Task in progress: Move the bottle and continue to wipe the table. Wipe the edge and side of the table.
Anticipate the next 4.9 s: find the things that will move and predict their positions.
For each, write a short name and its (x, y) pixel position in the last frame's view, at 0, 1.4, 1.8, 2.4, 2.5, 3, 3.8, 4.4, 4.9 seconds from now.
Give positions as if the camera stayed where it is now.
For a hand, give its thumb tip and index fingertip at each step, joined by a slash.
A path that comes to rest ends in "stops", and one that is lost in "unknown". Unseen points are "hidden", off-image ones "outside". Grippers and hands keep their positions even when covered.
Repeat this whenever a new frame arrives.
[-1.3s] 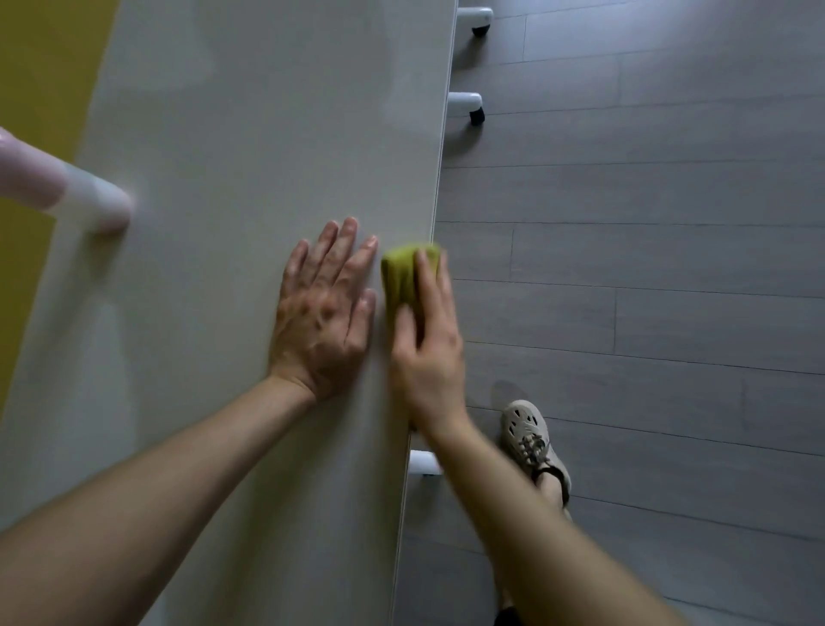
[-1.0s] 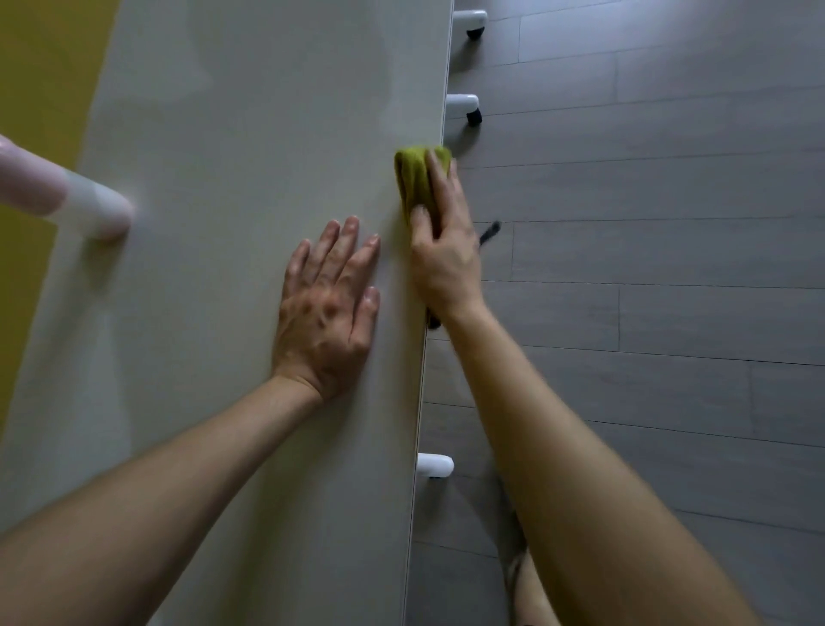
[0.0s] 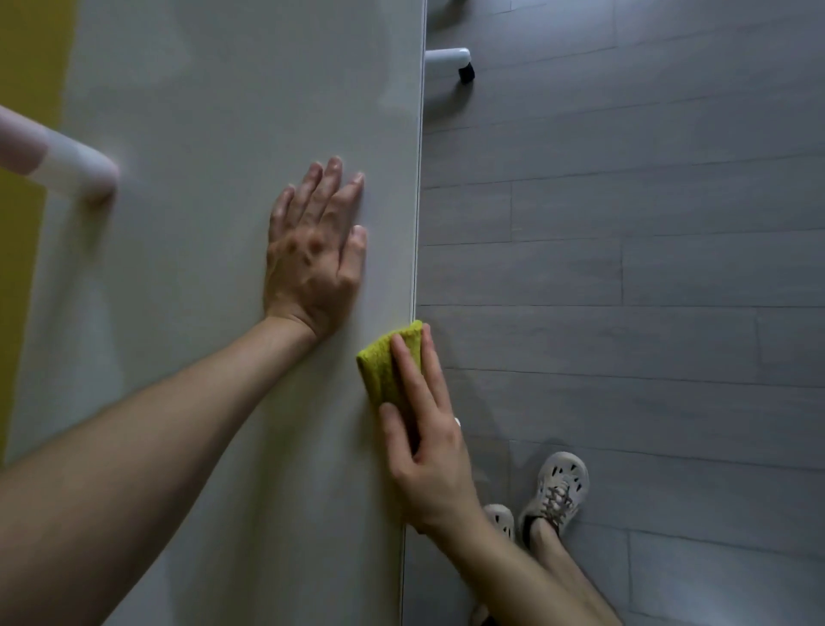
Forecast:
yellow cloth with black trim: (389, 368) (385, 568) (392, 338) (390, 406) (388, 448) (387, 523) (392, 546) outside outside
left hand: (358, 225)/(354, 170) (341, 483)/(334, 420) (343, 480)/(335, 418) (345, 479)/(337, 418) (344, 482)/(337, 420) (348, 583)/(341, 484) outside/(307, 532) outside/(359, 618) outside
right hand: (381, 403)/(388, 332) (376, 598)/(386, 537) (379, 361)/(394, 297) (371, 427)/(389, 359) (368, 474)/(387, 406) (358, 542)/(380, 466) (370, 560)/(390, 501) outside outside

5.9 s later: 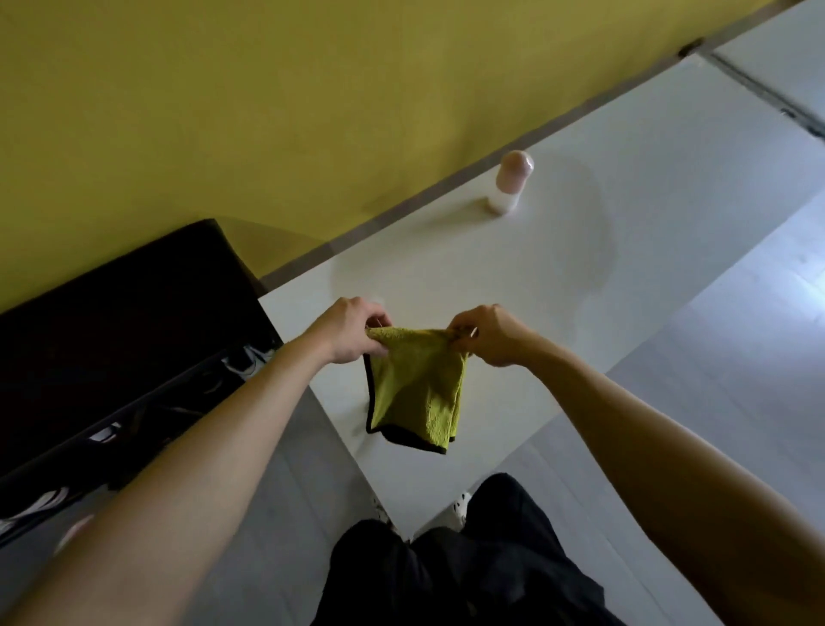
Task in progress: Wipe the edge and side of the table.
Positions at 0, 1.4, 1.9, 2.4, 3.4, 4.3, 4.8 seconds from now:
yellow cloth with black trim: (415, 385) (264, 420) (290, 378) (291, 334) (343, 415) (322, 386) (395, 500)
left hand: (387, 355)/(388, 337) (251, 401)/(235, 424) (268, 377)/(286, 372) (291, 316)/(252, 322) (339, 399)/(301, 395) (311, 365)/(288, 362) (383, 478)/(351, 478)
right hand: (455, 342)/(447, 335) (346, 334)/(334, 318) (339, 334)/(326, 310) (338, 333)/(326, 309) (337, 331)/(323, 308) (332, 365)/(315, 347) (365, 388)/(345, 357)

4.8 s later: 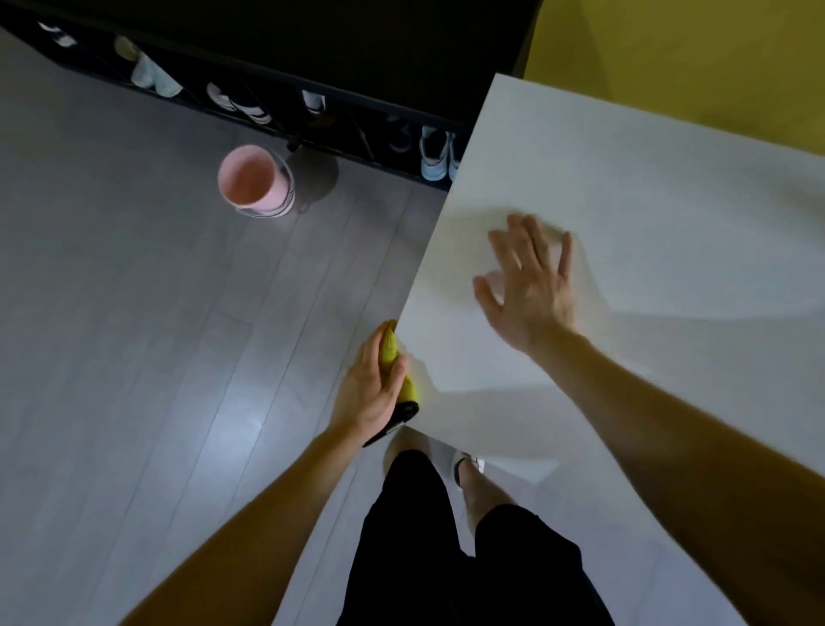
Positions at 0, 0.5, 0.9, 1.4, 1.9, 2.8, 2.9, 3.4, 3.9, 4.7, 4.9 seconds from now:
yellow cloth with black trim: (396, 377) (391, 395) (441, 265) (518, 118) (551, 140) (630, 129) (616, 120) (601, 119) (599, 130) (584, 117) (499, 96)
left hand: (407, 352)/(389, 320) (401, 372)/(385, 339) (454, 227)/(437, 208) (528, 115)/(528, 51) (495, 181)/(484, 141) (498, 185)/(486, 149) stops
right hand: (481, 272)/(500, 224) (486, 299)/(507, 250) (492, 304)/(512, 259) (497, 299)/(513, 257) (507, 165)/(534, 120) (626, 107)/(656, 113) (624, 85)/(650, 111) (598, 93)/(621, 99) (601, 115)/(616, 105) (580, 83)/(599, 104) (489, 69)/(505, 80)

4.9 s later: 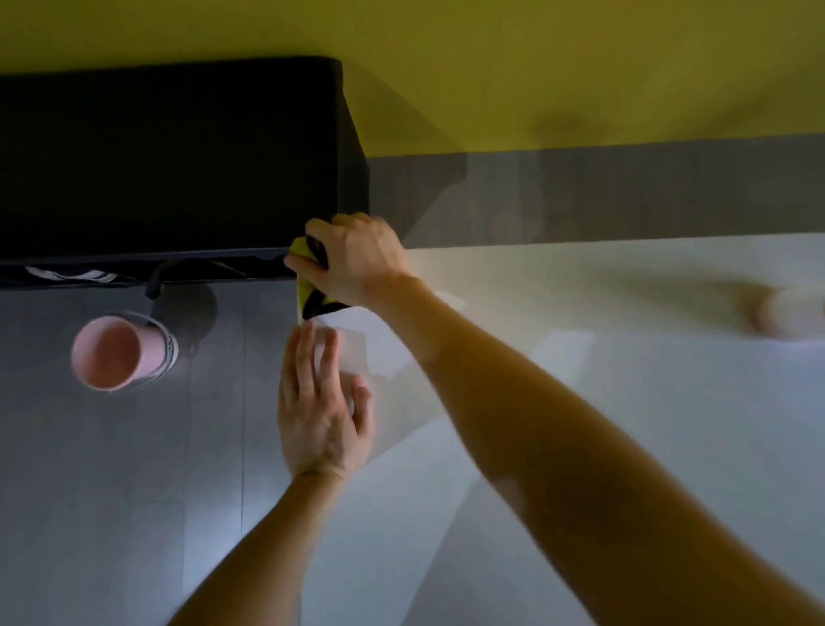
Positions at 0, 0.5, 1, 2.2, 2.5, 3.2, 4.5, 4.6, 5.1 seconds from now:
yellow cloth with black trim: (313, 274) (465, 269) (726, 169) (603, 317) (615, 220) (580, 254) (684, 254) (756, 249) (607, 258)
left hand: (354, 371)/(323, 330) (353, 371)/(336, 332) (520, 374)/(510, 321) (548, 545)/(584, 433) (522, 342)/(506, 295) (505, 328)/(467, 289) (496, 328)/(474, 288) stops
right hand: (286, 258)/(314, 252) (451, 256)/(478, 246) (708, 156)/(728, 108) (588, 315)/(595, 274) (606, 210)/(627, 178) (570, 245)/(587, 238) (667, 236)/(680, 231) (740, 225)/(751, 229) (596, 244)/(611, 234)

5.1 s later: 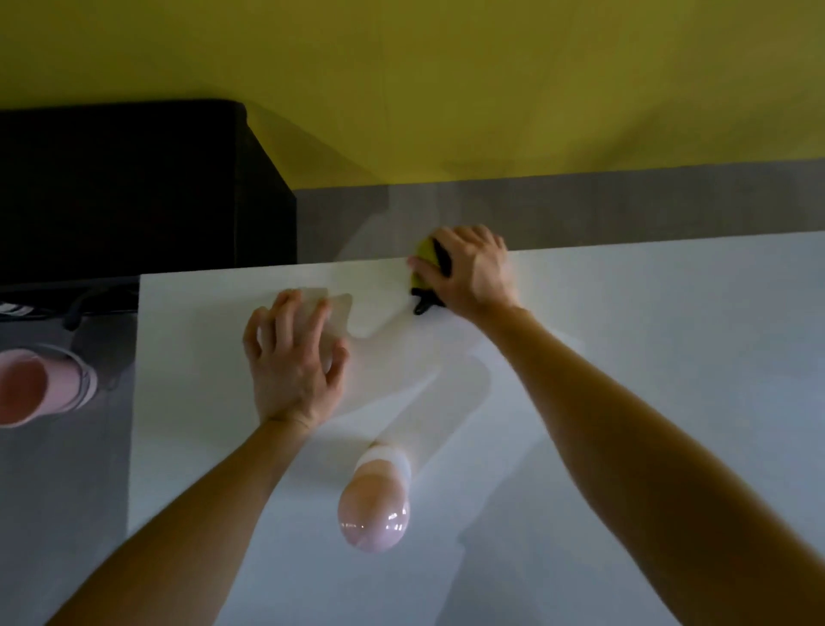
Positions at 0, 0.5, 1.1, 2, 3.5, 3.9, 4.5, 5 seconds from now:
yellow cloth with black trim: (431, 271) (402, 275) (621, 252) (501, 263) (638, 266) (816, 245) outside outside
left hand: (334, 340)/(318, 305) (339, 332)/(320, 296) (555, 322)/(530, 282) (547, 320)/(504, 284) (556, 324)/(524, 288) (727, 317)/(692, 276) (716, 319)/(684, 279) (720, 318)/(686, 279)
right hand: (414, 258)/(436, 250) (387, 261)/(403, 254) (611, 239)/(624, 243) (488, 249)/(504, 252) (633, 256)/(633, 240) (819, 224)/(822, 237) outside outside

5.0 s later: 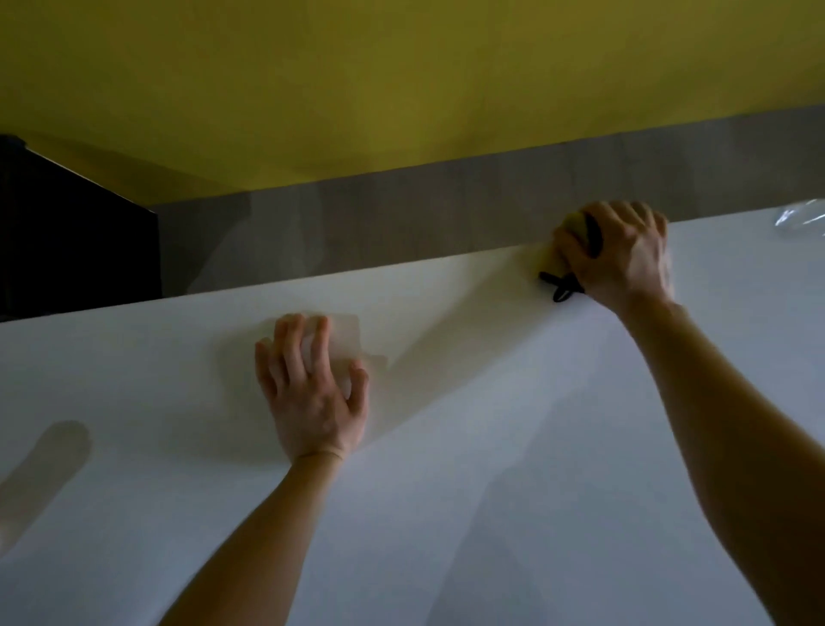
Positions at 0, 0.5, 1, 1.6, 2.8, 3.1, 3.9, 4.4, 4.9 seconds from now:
yellow cloth with black trim: (576, 250) (445, 274) (368, 287) (476, 272) (587, 252) (635, 243) (782, 219) (622, 250) (540, 263)
left hand: (351, 356)/(316, 317) (353, 357)/(318, 318) (356, 358)/(319, 315) (437, 358)/(428, 323) (563, 326)/(530, 291) (568, 324)/(530, 292) (652, 382)/(557, 278) (646, 413)/(578, 272) (512, 432)/(493, 306)
right hand: (566, 229)/(586, 231) (431, 259)/(452, 249) (348, 274)/(371, 261) (469, 256)/(485, 247) (576, 229)/(586, 231) (625, 226)/(638, 227) (775, 191)/(791, 205) (619, 237)/(620, 226) (533, 240)/(544, 235)

